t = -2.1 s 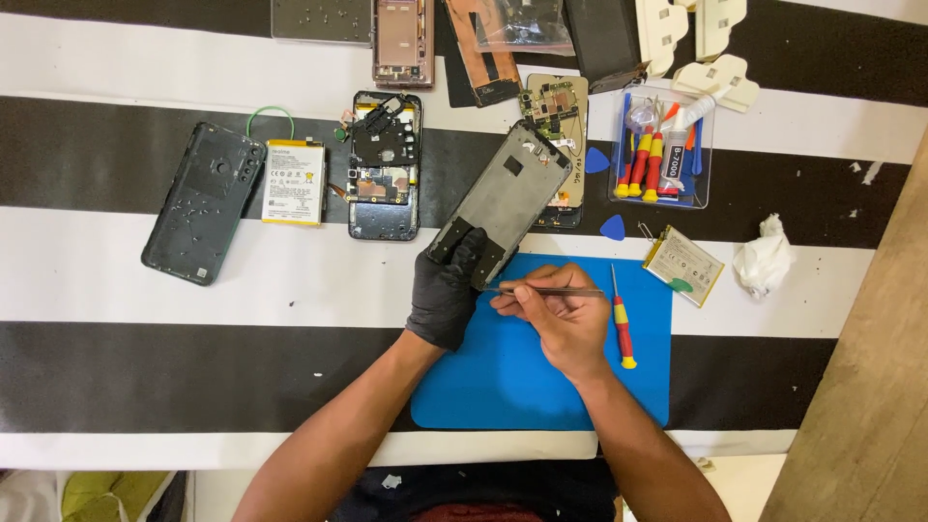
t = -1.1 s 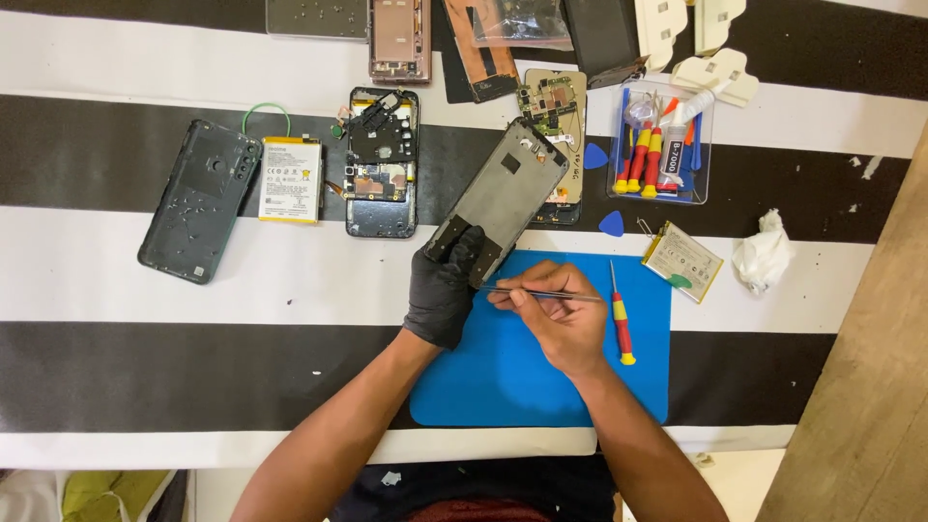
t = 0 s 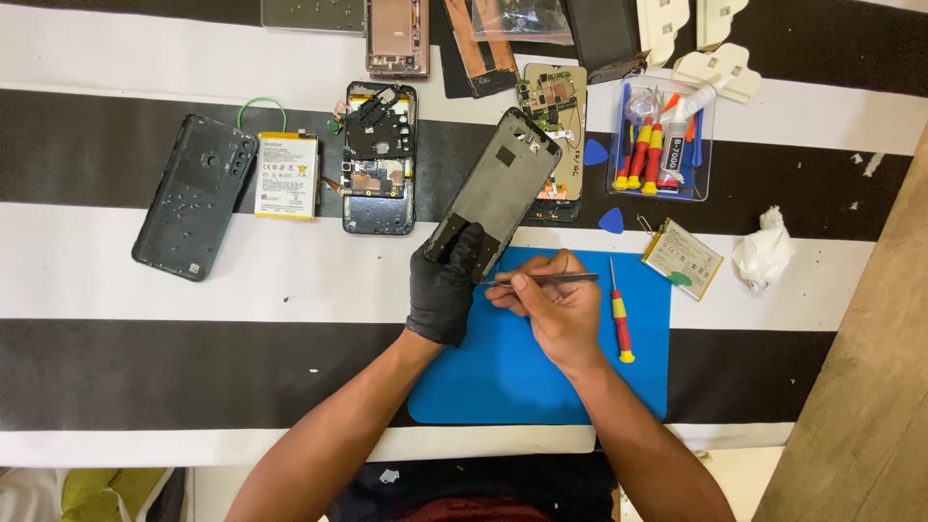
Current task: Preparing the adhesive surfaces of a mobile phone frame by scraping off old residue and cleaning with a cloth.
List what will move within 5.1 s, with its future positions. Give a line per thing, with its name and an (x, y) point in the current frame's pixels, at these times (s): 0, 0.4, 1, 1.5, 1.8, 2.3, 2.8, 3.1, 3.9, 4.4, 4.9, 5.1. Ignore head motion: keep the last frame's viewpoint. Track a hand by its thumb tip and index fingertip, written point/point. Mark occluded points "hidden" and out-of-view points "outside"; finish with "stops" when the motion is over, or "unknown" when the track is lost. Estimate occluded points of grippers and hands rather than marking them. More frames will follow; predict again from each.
left hand: (502, 228)/(480, 215) (490, 226)/(479, 215) (483, 229)/(471, 219) (480, 228)/(469, 217) (487, 229)/(471, 215) (490, 236)/(472, 221) (492, 239)/(478, 220) (497, 239)/(482, 221) (487, 233)/(480, 220) (488, 239)/(469, 217) (496, 231)/(477, 218) (501, 236)/(477, 222)

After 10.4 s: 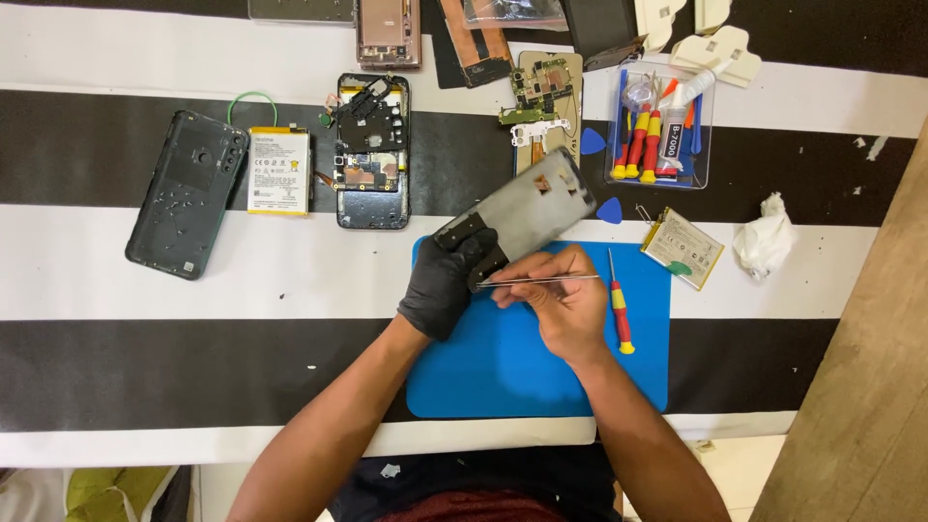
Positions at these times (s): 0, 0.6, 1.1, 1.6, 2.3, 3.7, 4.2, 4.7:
gray and black phone frame: (515, 218) (521, 242) (523, 243) (520, 240) (467, 173) (531, 239) (446, 190) (444, 193)
metal tweezers: (538, 281) (528, 286) (529, 284) (527, 284) (528, 298) (580, 283) (562, 282) (564, 274)
left hand: (495, 237)/(492, 223) (501, 249)/(506, 241) (497, 252)/(507, 250) (500, 251)/(501, 241) (435, 227)/(445, 208) (546, 274)/(534, 249) (490, 222)/(495, 211) (487, 230)/(475, 212)
right hand: (516, 281)/(534, 275) (509, 285)/(524, 283) (511, 283)/(527, 281) (511, 283)/(527, 279) (501, 295)/(524, 292) (556, 262)/(551, 284) (522, 279)/(528, 259) (529, 275)/(527, 261)

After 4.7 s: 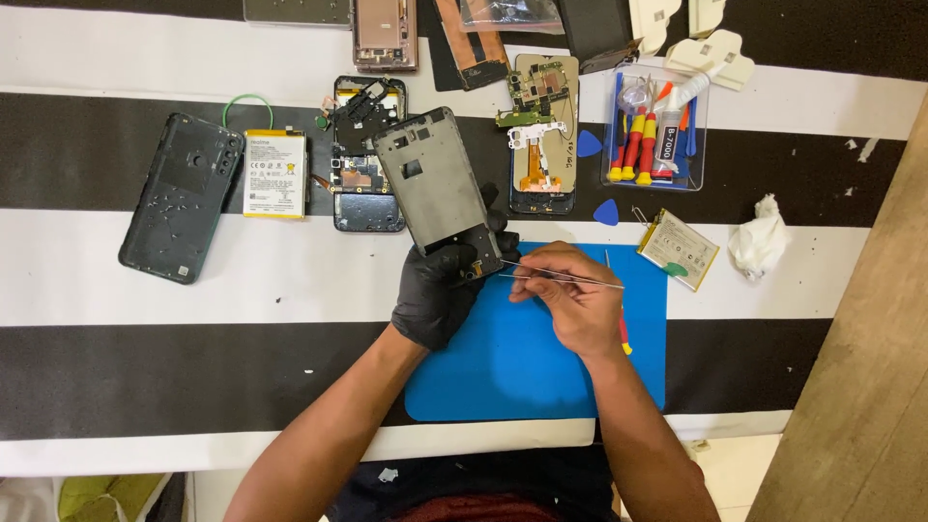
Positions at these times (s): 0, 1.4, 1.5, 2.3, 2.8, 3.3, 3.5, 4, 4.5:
gray and black phone frame: (441, 197) (422, 202) (423, 203) (432, 206) (424, 208) (422, 202) (421, 200) (425, 200) (444, 197)
left hand: (484, 234)/(472, 216) (466, 237)/(442, 229) (461, 241)/(441, 232) (494, 237)/(492, 241) (475, 235)/(471, 233) (474, 238)/(458, 213) (472, 242)/(457, 214) (473, 235)/(455, 221) (495, 228)/(479, 199)

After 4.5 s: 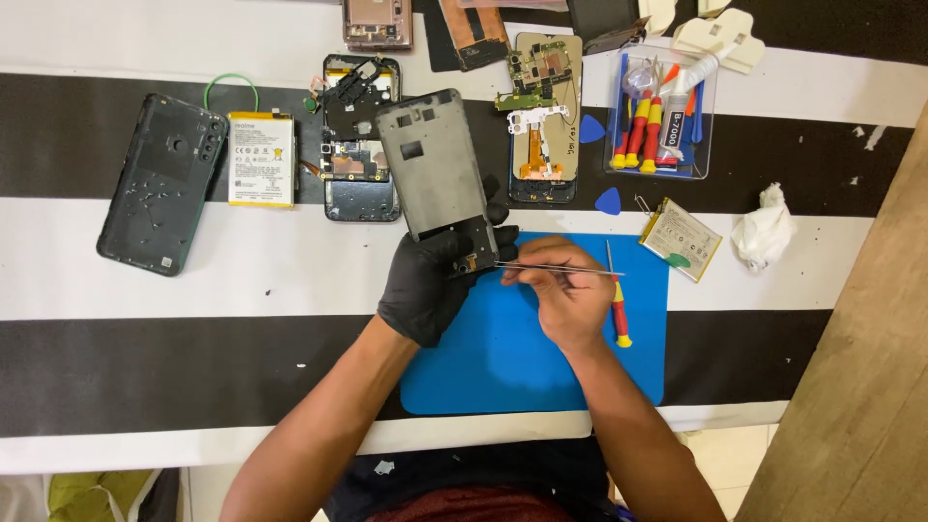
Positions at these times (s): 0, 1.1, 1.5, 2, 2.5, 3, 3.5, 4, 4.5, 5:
gray and black phone frame: (441, 186) (436, 188) (434, 190) (473, 204) (448, 185) (450, 184) (440, 184) (447, 190) stops
metal tweezers: (560, 268) (559, 262) (573, 259) (600, 248) (553, 275) (552, 276) (555, 277) (552, 276) stops
left hand: (495, 218)/(478, 187) (483, 250)/(468, 222) (488, 254)/(466, 227) (496, 217)/(490, 223) (462, 189)/(482, 189) (465, 195)/(477, 194) (452, 226)/(424, 196) (456, 244)/(430, 209) (435, 211)/(456, 194) (439, 205)/(469, 199)
right hand: (521, 268)/(523, 261) (526, 255)/(526, 263) (541, 250)/(538, 258) (568, 238)/(564, 240) (517, 266)/(511, 265) (517, 271)/(513, 272) (522, 267)/(518, 271) (519, 268)/(513, 273) stops

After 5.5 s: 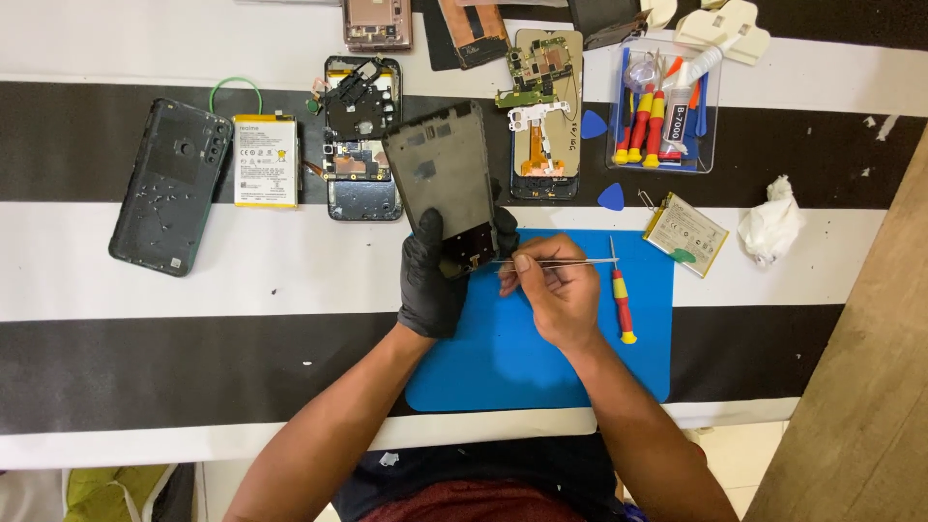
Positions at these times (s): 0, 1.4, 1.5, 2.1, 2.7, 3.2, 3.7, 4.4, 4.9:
gray and black phone frame: (447, 187) (472, 196) (472, 195) (478, 193) (460, 195) (453, 193) (449, 191) (447, 193) (441, 191)
metal tweezers: (554, 262) (538, 246) (538, 245) (532, 248) (537, 240) (538, 239) (544, 231) stops
left hand: (449, 207)/(470, 189) (480, 194)/(491, 199) (480, 193)/(502, 201) (467, 216)/(474, 214) (464, 207)/(498, 207) (479, 222)/(478, 195) (458, 203)/(485, 197) (444, 199)/(470, 203) (434, 197)/(469, 196)
right hand: (522, 258)/(517, 264) (528, 255)/(589, 206) (526, 255)/(582, 208) (524, 258)/(567, 215) (521, 249)/(572, 200) (521, 248)/(587, 192) (532, 236)/(596, 184) (526, 233)/(577, 180) (524, 233)/(572, 183)

